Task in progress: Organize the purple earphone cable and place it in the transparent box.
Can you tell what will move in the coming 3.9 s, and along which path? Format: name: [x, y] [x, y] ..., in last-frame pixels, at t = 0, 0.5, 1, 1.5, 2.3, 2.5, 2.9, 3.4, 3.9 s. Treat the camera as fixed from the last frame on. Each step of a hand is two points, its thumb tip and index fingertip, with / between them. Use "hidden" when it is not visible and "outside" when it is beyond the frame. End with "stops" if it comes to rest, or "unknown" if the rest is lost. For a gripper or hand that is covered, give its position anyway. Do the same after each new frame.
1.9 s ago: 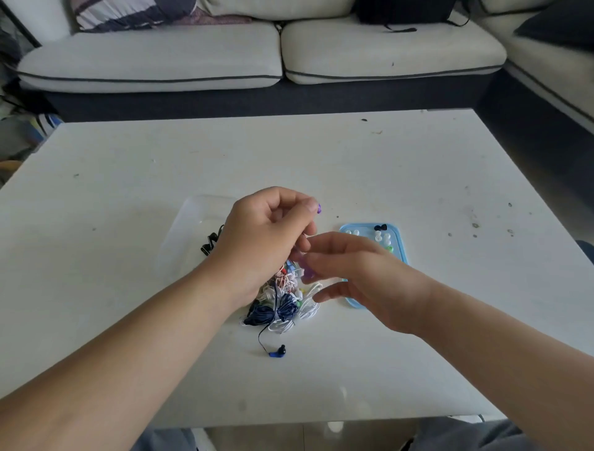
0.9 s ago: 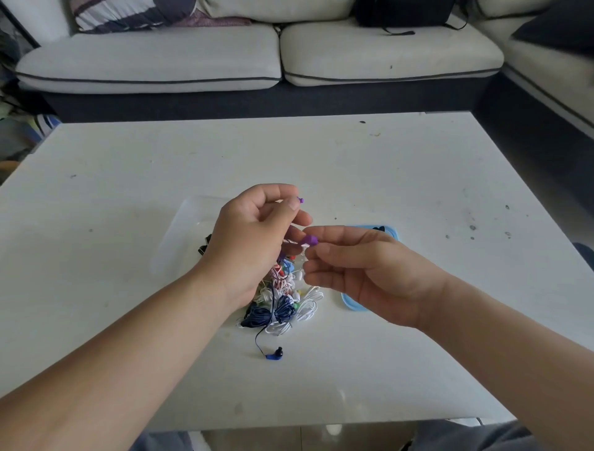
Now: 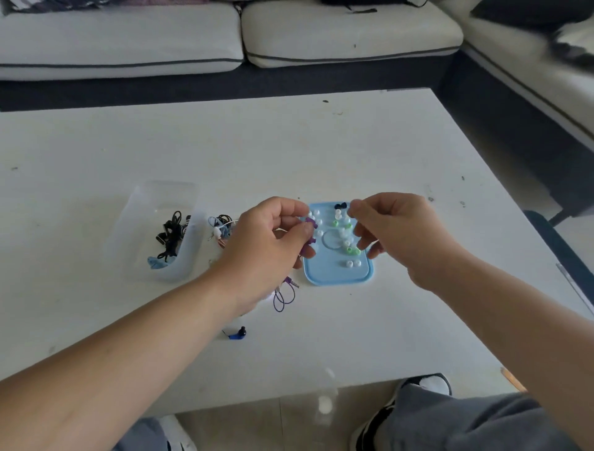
purple earphones: [290, 274] [296, 277] [282, 266] [256, 241] [261, 244] [260, 244] [262, 245] [265, 248] [261, 242]
white silicone ear tip: [357, 263] [338, 246] [315, 225] [284, 197] [286, 202] [287, 200] [287, 205] [289, 207] [284, 198]
left hand: [307, 225]/[309, 215] [313, 237]/[320, 230] [294, 225]/[303, 218] [266, 199]/[271, 189] [278, 204]/[281, 196] [276, 202]/[280, 196] [277, 206]/[281, 197] [283, 212]/[287, 207] [277, 202]/[278, 195]
right hand: [356, 208]/[353, 224] [372, 257]/[364, 265] [353, 251]/[352, 252] [297, 211]/[290, 205] [298, 212]/[285, 204] [300, 213]/[288, 207] [298, 216]/[288, 207] [299, 216]/[289, 210] [299, 208]/[290, 207]

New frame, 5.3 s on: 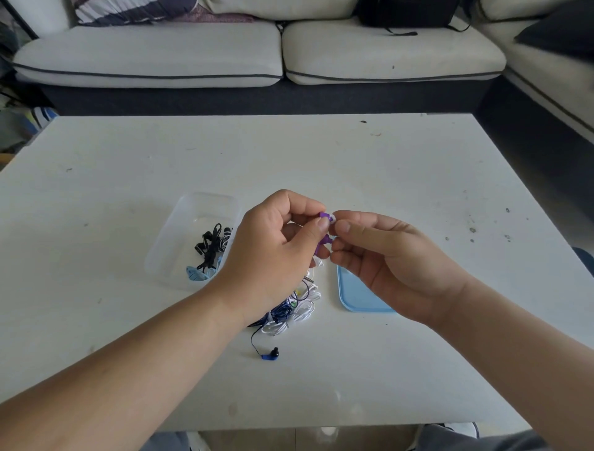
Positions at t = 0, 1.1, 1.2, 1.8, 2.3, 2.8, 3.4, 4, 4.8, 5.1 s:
purple earphones: [320, 242] [318, 227] [319, 230] [307, 262] [323, 241] [316, 255] [311, 265] [313, 273] [333, 244] [311, 267]
white silicone ear tip: [332, 219] [324, 210] [325, 211] [333, 216] [334, 218] [336, 220] [342, 228] [347, 233] [344, 224] [338, 223]
left hand: [321, 222]/[322, 216] [314, 215]/[315, 209] [315, 215]/[318, 208] [321, 223]/[325, 218] [324, 223]/[325, 215] [322, 221]/[325, 213] [330, 230]/[334, 225] [333, 236]/[338, 231] [332, 230]/[331, 225] [328, 228]/[328, 226]
right hand: [346, 231]/[328, 227] [338, 223]/[322, 221] [337, 225]/[328, 225] [339, 228]/[340, 226] [340, 232]/[337, 219] [345, 226]/[336, 216] [350, 238]/[338, 229] [355, 242]/[343, 234] [351, 233]/[341, 233] [346, 233]/[343, 229]

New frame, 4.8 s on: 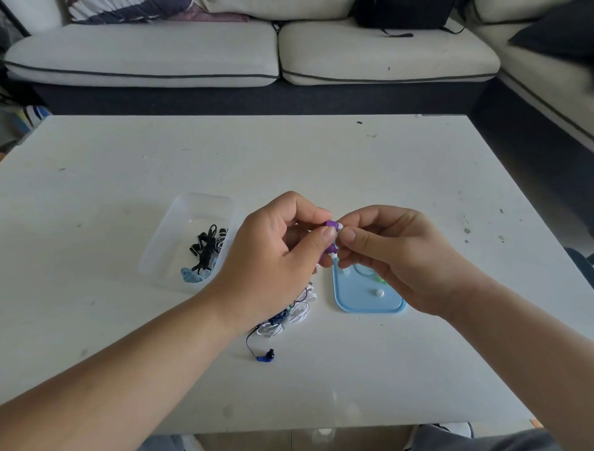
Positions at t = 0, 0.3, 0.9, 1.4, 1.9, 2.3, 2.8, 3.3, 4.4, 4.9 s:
purple earphones: [329, 245] [306, 269] [307, 267] [307, 272] [331, 298] [325, 291] [287, 251] [283, 242] [290, 252] [297, 262]
white silicone ear tip: [340, 226] [333, 225] [338, 227] [340, 228] [363, 258] [357, 252] [315, 198] [311, 194] [319, 207] [325, 216]
white silicone ear tip: [379, 293] [379, 293] [379, 293] [379, 293] [379, 293] [379, 293] [332, 211] [314, 204] [321, 217] [329, 227]
left hand: [327, 232]/[326, 227] [323, 230]/[323, 227] [325, 231]/[330, 228] [329, 248]/[330, 224] [352, 276]/[354, 255] [345, 271]/[348, 250] [303, 219]/[302, 194] [300, 213]/[296, 186] [311, 227]/[307, 200] [316, 236]/[315, 214]
right hand: [347, 235]/[337, 235] [341, 235]/[338, 231] [342, 236]/[339, 227] [348, 235]/[344, 226] [390, 295]/[389, 296] [386, 293]/[384, 302] [341, 220]/[334, 214] [324, 215]/[313, 210] [328, 222]/[316, 224] [330, 230]/[323, 230]

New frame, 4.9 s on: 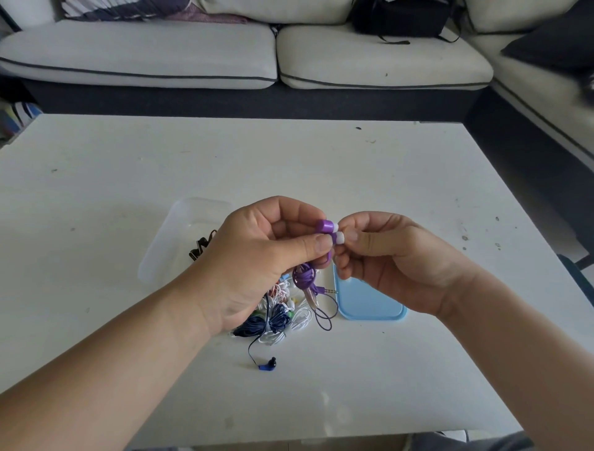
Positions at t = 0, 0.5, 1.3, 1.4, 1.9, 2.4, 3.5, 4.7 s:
purple earphones: [306, 272] [303, 264] [305, 264] [304, 265] [307, 265] [305, 263] [301, 267] [283, 266]
white silicone ear tip: [335, 227] [325, 216] [326, 215] [327, 217] [326, 215] [321, 214] [316, 218] [300, 216]
white silicone ear tip: [340, 238] [332, 226] [334, 227] [333, 228] [331, 225] [327, 224] [322, 229] [307, 229]
left hand: [326, 247]/[324, 224] [322, 235]/[316, 214] [320, 233]/[315, 213] [319, 234]/[315, 213] [321, 232]/[317, 213] [319, 229]/[314, 213] [315, 235]/[310, 218] [298, 233]/[291, 213]
right hand: [338, 240]/[332, 241] [339, 236]/[328, 231] [342, 235]/[335, 235] [342, 236]/[333, 237] [337, 232]/[332, 235] [331, 231]/[328, 232] [334, 237]/[330, 235] [316, 227]/[302, 235]

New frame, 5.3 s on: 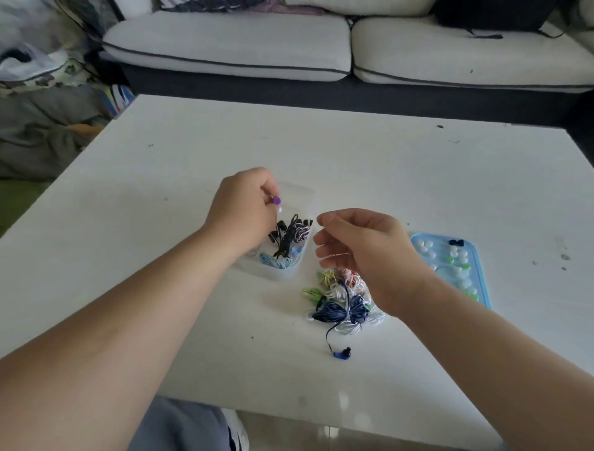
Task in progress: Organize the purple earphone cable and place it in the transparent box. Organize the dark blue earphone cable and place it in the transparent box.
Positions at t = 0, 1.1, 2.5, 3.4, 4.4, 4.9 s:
purple earphones: [275, 205] [279, 233] stops
dark blue earphones: [341, 311] [336, 323] [422, 246] [384, 279] [393, 278] [400, 281]
left hand: [271, 206]/[277, 199] [367, 306]/[356, 288] [463, 200]/[463, 233] [419, 228]/[424, 233] [410, 221]/[413, 213] [418, 239]/[421, 227]
right hand: [327, 222]/[319, 227] [379, 290]/[383, 302] [425, 313]/[391, 279] [438, 277]/[417, 263] [432, 265]/[424, 260] [441, 257]/[435, 242]

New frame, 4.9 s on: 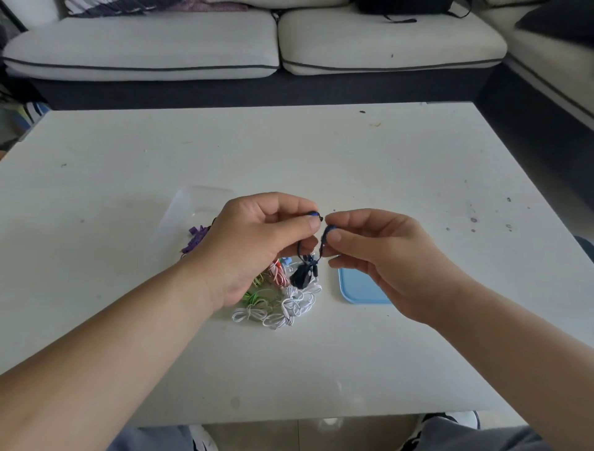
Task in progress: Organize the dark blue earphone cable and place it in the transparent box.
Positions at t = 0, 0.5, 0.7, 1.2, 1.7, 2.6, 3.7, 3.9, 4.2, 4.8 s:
dark blue earphones: [304, 270] [322, 284] [349, 284] [329, 285] [317, 274] [312, 260] [307, 252] [308, 248] stops
black silicone ear tip: [381, 221] [381, 221] [381, 221] [381, 221] [381, 222] [340, 196] [326, 191] stops
left hand: [311, 226]/[314, 214] [339, 232]/[340, 223] [352, 234]/[353, 225] [339, 232]/[346, 226] [329, 223]/[333, 215] [319, 203]/[324, 191] [316, 198]/[321, 186] [315, 197]/[320, 185] [317, 196]/[320, 185] [319, 200]/[324, 189]
right hand: [334, 241]/[330, 226] [337, 252]/[349, 246] [381, 227]/[387, 223] [399, 212]/[393, 215] [392, 220]/[381, 223] [347, 199]/[341, 200] [332, 200]/[326, 202] stops

